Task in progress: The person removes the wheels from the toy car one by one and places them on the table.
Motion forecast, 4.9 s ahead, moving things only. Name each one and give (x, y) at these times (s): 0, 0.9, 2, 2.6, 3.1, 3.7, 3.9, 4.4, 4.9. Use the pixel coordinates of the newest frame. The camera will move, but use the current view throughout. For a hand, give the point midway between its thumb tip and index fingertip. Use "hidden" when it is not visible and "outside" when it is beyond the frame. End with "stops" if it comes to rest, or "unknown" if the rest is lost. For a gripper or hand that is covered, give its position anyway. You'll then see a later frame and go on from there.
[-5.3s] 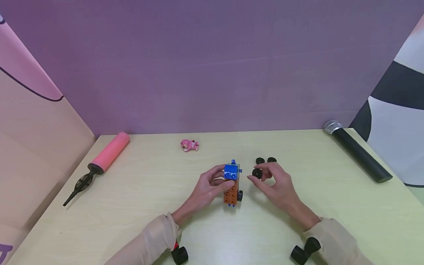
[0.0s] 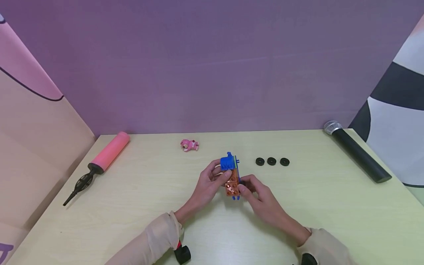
left hand: (236, 164) (241, 169) stops

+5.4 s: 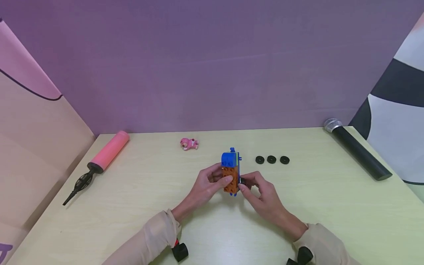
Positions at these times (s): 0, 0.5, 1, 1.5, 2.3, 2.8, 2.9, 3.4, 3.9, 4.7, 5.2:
black toy wheel: (243, 183) (244, 182) (248, 182) (254, 178) (270, 171) (281, 167) (284, 166) (295, 163) (298, 160) stops
right hand: (248, 180) (248, 180) (250, 180) (257, 178) (273, 170) (284, 166) (284, 164) (295, 162) (300, 159) stops

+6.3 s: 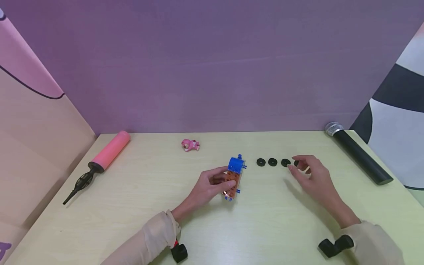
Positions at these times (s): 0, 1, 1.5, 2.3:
blue and orange toy car: (233, 177) (243, 190) (243, 187) (224, 178)
left hand: (241, 173) (242, 185) (236, 186) (220, 175)
right hand: (295, 162) (261, 187) (260, 184) (244, 177)

